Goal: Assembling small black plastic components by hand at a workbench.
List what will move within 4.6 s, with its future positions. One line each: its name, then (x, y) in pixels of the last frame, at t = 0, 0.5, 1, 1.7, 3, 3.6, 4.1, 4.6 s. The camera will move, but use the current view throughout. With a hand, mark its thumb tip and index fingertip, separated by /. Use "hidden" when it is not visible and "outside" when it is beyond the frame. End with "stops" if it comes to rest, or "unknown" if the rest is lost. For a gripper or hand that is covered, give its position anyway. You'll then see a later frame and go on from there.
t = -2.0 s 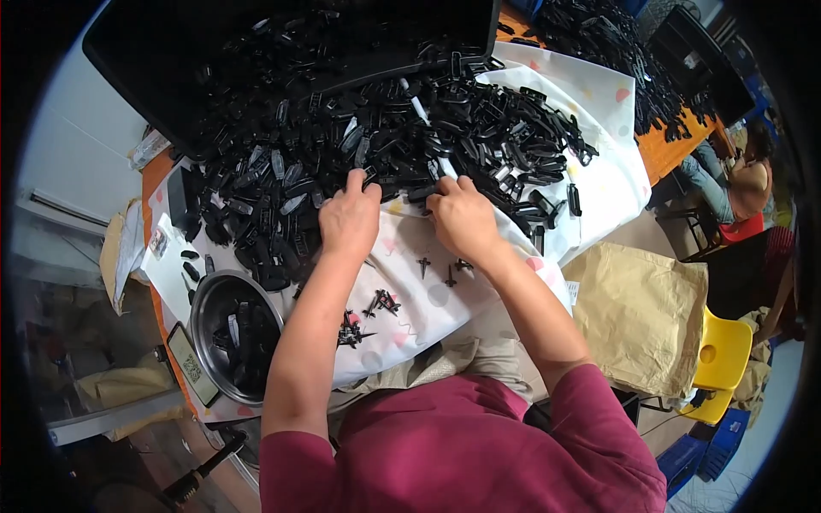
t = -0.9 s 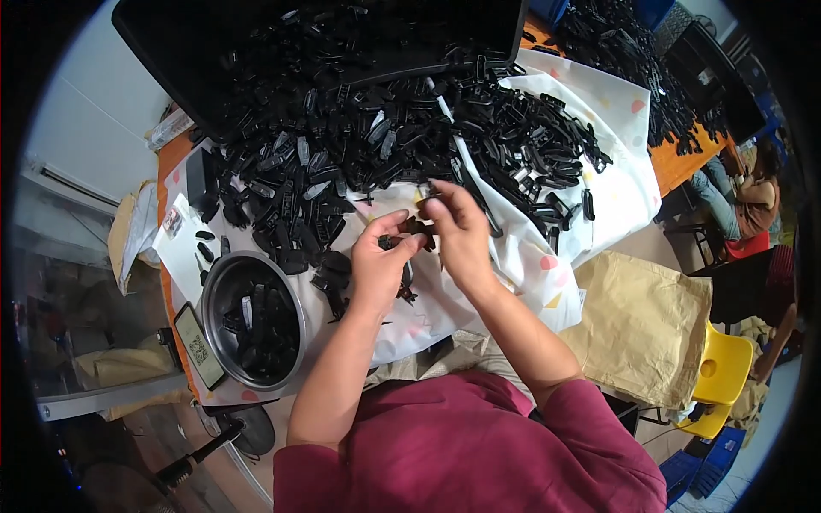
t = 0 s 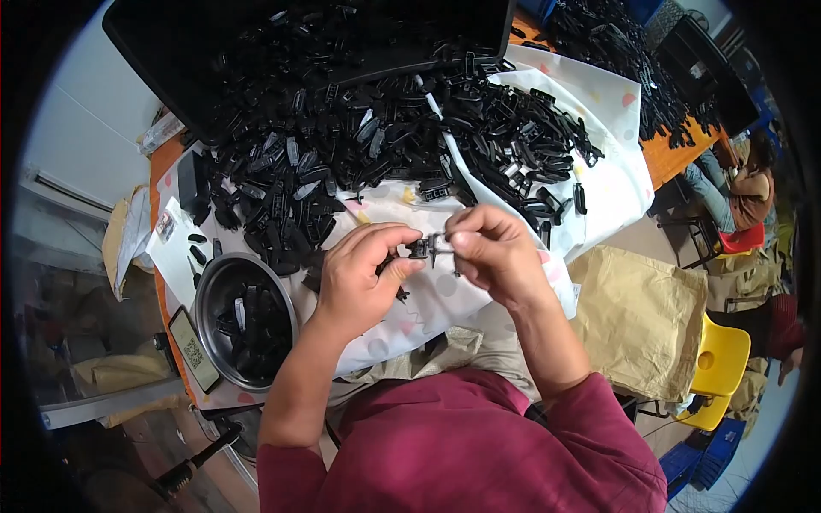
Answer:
black plastic clip body: (408, 251) (413, 260) (398, 269) hidden hidden hidden hidden hidden
black plastic clip lever: (443, 244) (437, 258) (413, 268) hidden hidden hidden hidden hidden
black plastic clip body: (434, 189) (434, 189) (434, 189) (438, 191) (407, 254) (421, 260) hidden hidden
black plastic clip lever: hidden hidden hidden (501, 157) (433, 256) (436, 261) hidden hidden
black plastic clip body: hidden hidden hidden hidden hidden hidden (366, 150) (394, 206)
black plastic clip lever: hidden hidden hidden hidden hidden hidden (510, 177) (487, 167)
left hand: (414, 263)/(413, 236) (413, 274)/(411, 251) (386, 267)/(392, 249) (432, 201)/(432, 181) (401, 261)/(398, 229) (403, 252)/(412, 237) (374, 173)/(369, 169) (379, 202)/(385, 205)
right hand: (458, 237)/(461, 238) (436, 251)/(445, 255) (405, 279)/(409, 269) (495, 163)/(500, 147) (441, 268)/(440, 236) (427, 273)/(431, 250) (507, 181)/(510, 173) (489, 176)/(494, 167)

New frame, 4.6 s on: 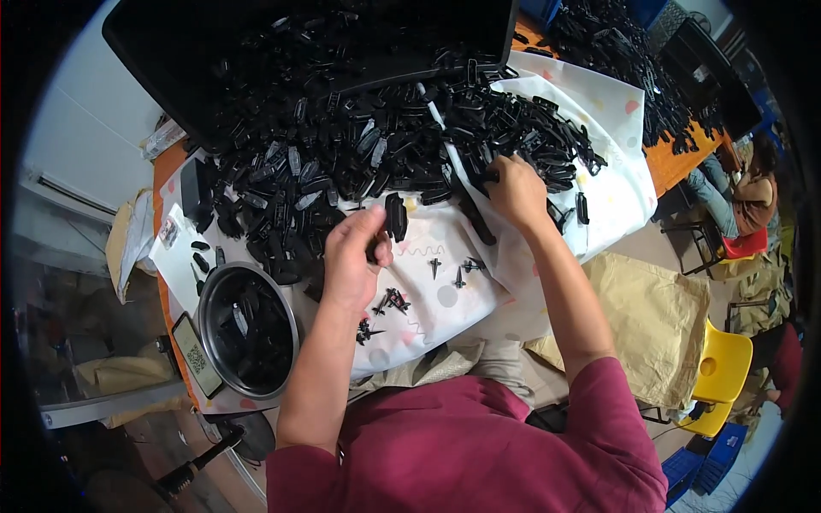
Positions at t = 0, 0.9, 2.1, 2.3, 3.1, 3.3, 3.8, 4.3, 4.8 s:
black plastic clip body: (395, 218) (412, 237) hidden hidden hidden hidden hidden hidden hidden
black plastic clip lever: (489, 176) (450, 234) hidden hidden hidden hidden hidden hidden hidden
black plastic clip body: hidden hidden (389, 142) (403, 147) (414, 239) (409, 239) (400, 248) (400, 261) (398, 261)
black plastic clip lever: hidden hidden hidden hidden (508, 173) (473, 184) (442, 223) (444, 244) (434, 256)
left hand: (380, 214)/(385, 217) (419, 255)/(410, 222) (393, 146)/(390, 138) (399, 161)/(392, 155) (409, 249)/(406, 229) (403, 256)/(402, 235) (417, 257)/(406, 236) (419, 273)/(407, 245) (414, 269)/(404, 242)
right hand: (491, 185)/(496, 176) (453, 251)/(455, 228) (495, 185)/(501, 171) (486, 187)/(492, 180) (500, 182)/(501, 163) (478, 199)/(472, 178) (444, 224)/(441, 190) (453, 258)/(441, 227) (442, 263)/(432, 233)

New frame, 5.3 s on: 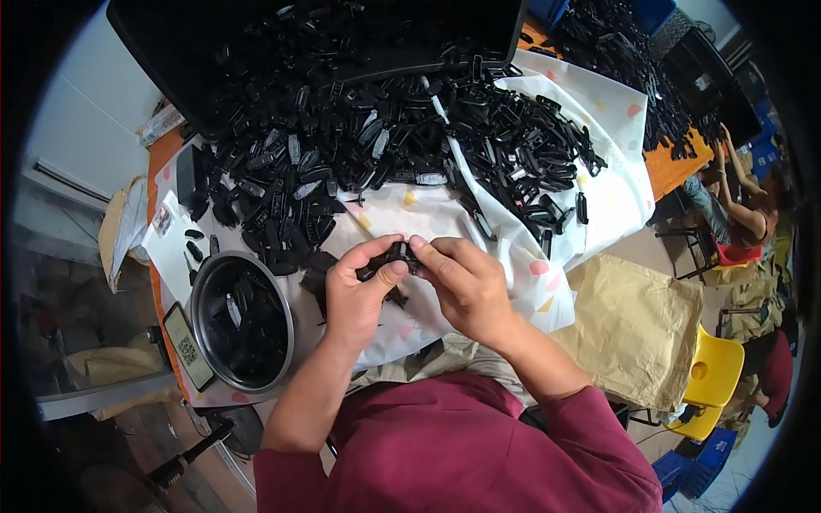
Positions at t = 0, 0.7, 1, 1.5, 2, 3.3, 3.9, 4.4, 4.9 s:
black plastic clip body: (391, 256) (244, 294) hidden hidden hidden hidden hidden hidden hidden
black plastic clip lever: (413, 255) (246, 296) hidden hidden hidden hidden hidden hidden hidden
black plastic clip body: hidden hidden hidden (420, 212) (414, 252) hidden hidden hidden hidden
black plastic clip lever: hidden (513, 198) (514, 180) (449, 211) (444, 250) hidden hidden hidden hidden
black plastic clip body: (428, 178) (428, 178) (428, 178) (428, 178) (428, 178) (406, 186) (420, 231) (427, 236) (423, 248)
black plastic clip lever: hidden hidden hidden hidden hidden hidden (518, 184) (456, 239) (452, 247)
left hand: (409, 264)/(403, 238) (255, 295)/(242, 278) (423, 204)/(427, 191) (408, 213)/(412, 199) (417, 267)/(412, 236) (403, 186)/(401, 179) (417, 230)/(414, 218) (440, 252)/(430, 244) (428, 265)/(421, 236)
right hand: (427, 271)/(417, 241) (511, 201)/(519, 199) (506, 190)/(510, 179) (458, 207)/(451, 194) (460, 242)/(454, 244) (524, 182)/(523, 183) (511, 197)/(517, 173) (455, 253)/(451, 228) (467, 261)/(457, 234)

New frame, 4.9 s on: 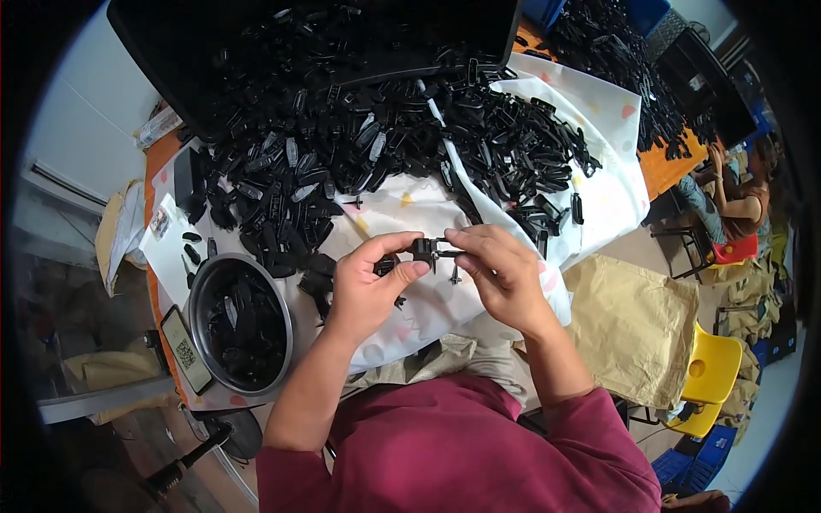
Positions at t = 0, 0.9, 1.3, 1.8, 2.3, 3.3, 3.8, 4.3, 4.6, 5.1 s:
black plastic clip lever: (448, 249) (438, 257) (433, 261) hidden hidden hidden hidden hidden hidden hidden
black plastic clip body: hidden hidden hidden hidden (372, 243) (405, 267) (411, 256) (348, 283) (244, 295) hidden
black plastic clip lever: hidden hidden hidden (473, 159) (448, 206) (429, 266) (424, 255) (353, 287) (247, 299) hidden
black plastic clip body: hidden hidden hidden hidden hidden hidden hidden hidden (319, 282) (361, 276)
black plastic clip lever: hidden hidden hidden hidden hidden hidden hidden hidden (479, 153) (427, 229)
left hand: (424, 267)/(416, 238) (405, 256)/(414, 245) (408, 260)/(418, 250) (330, 237)/(319, 232) (366, 244)/(366, 238) (404, 278)/(408, 253) (422, 263)/(413, 239) (339, 271)/(344, 262) (254, 295)/(242, 280) (361, 287)/(362, 263)
right hand: (463, 262)/(452, 235) (435, 274)/(442, 246) (440, 268)/(440, 250) (478, 176)/(474, 155) (449, 196)/(441, 189) (435, 259)/(435, 263) (423, 275)/(424, 252) (413, 261)/(407, 226) (481, 168)/(479, 152) (447, 233)/(443, 213)

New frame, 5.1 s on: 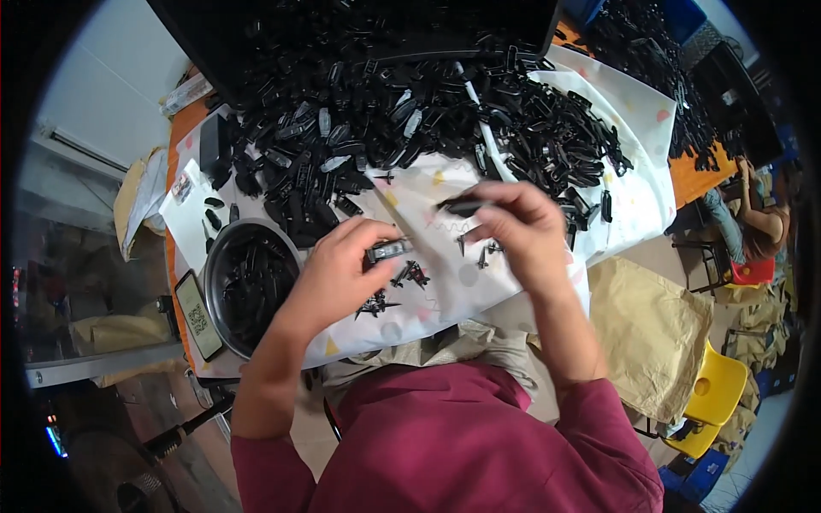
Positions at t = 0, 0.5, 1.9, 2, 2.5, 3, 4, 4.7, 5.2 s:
black plastic clip body: (387, 250) (408, 245) hidden hidden hidden hidden hidden hidden hidden
black plastic clip lever: (462, 206) (438, 242) hidden hidden hidden hidden hidden hidden hidden
black plastic clip body: hidden hidden (356, 238) (359, 238) (382, 232) (397, 233) (430, 251) hidden hidden
black plastic clip lever: hidden hidden (521, 157) (518, 162) (438, 206) (422, 228) (444, 253) hidden hidden
black plastic clip body: hidden hidden hidden hidden hidden hidden (343, 256) (394, 238) (438, 223)
black plastic clip lever: hidden hidden hidden hidden hidden hidden hidden (531, 167) (451, 196)
left hand: (387, 261)/(389, 236) (424, 270)/(417, 220) (336, 239)/(343, 235) (341, 243)/(343, 240) (381, 248)/(375, 230) (406, 247)/(405, 224) (411, 243)/(420, 220) (343, 253)/(343, 250) (428, 239)/(426, 228)
right hand: (482, 212)/(479, 192) (454, 257)/(441, 227) (527, 162)/(532, 161) (526, 164)/(528, 163) (439, 221)/(437, 198) (421, 243)/(417, 218) (434, 268)/(439, 242) (537, 167)/(536, 165) (457, 213)/(451, 184)

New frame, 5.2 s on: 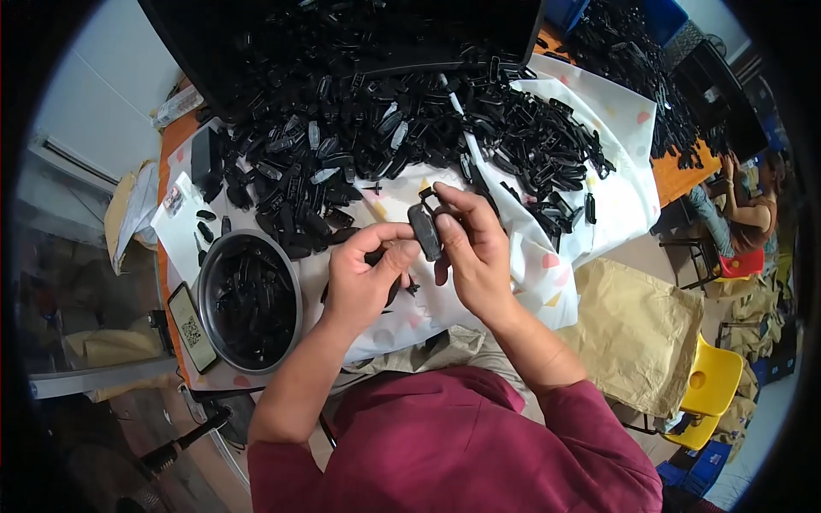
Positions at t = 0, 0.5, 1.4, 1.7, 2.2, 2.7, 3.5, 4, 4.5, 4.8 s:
black plastic clip body: (425, 231) (406, 244) (407, 256) (269, 279) hidden hidden hidden hidden hidden hidden
black plastic clip lever: (436, 205) (439, 242) (424, 259) (271, 281) hidden hidden hidden hidden hidden hidden
black plastic clip body: (333, 290) (333, 290) (333, 290) (333, 290) (364, 269) (395, 249) (416, 259) hidden hidden hidden
black plastic clip lever: hidden hidden hidden hidden (508, 149) (430, 244) (428, 259) hidden hidden hidden
black plastic clip body: (344, 235) (344, 235) (344, 235) (344, 235) (344, 235) (344, 235) (344, 235) (360, 235) (404, 231) (396, 243)
black plastic clip lever: hidden hidden hidden hidden hidden hidden hidden (510, 189) (453, 188) (416, 234)
left hand: (416, 247)/(414, 236) (412, 264)/(408, 229) (405, 259)/(415, 242) (289, 282)/(281, 261) (341, 287)/(335, 276) (398, 265)/(393, 233) (405, 255)/(416, 241) (344, 241)/(343, 234) (416, 244)/(405, 221) (425, 256)/(415, 220)
right hand: (442, 222)/(436, 194) (463, 230)/(449, 228) (422, 277)/(426, 253) (492, 196)/(493, 180) (509, 163)/(511, 162) (429, 257)/(419, 227) (432, 275)/(434, 261) (522, 194)/(516, 187) (456, 191)/(462, 173) (432, 239)/(414, 213)

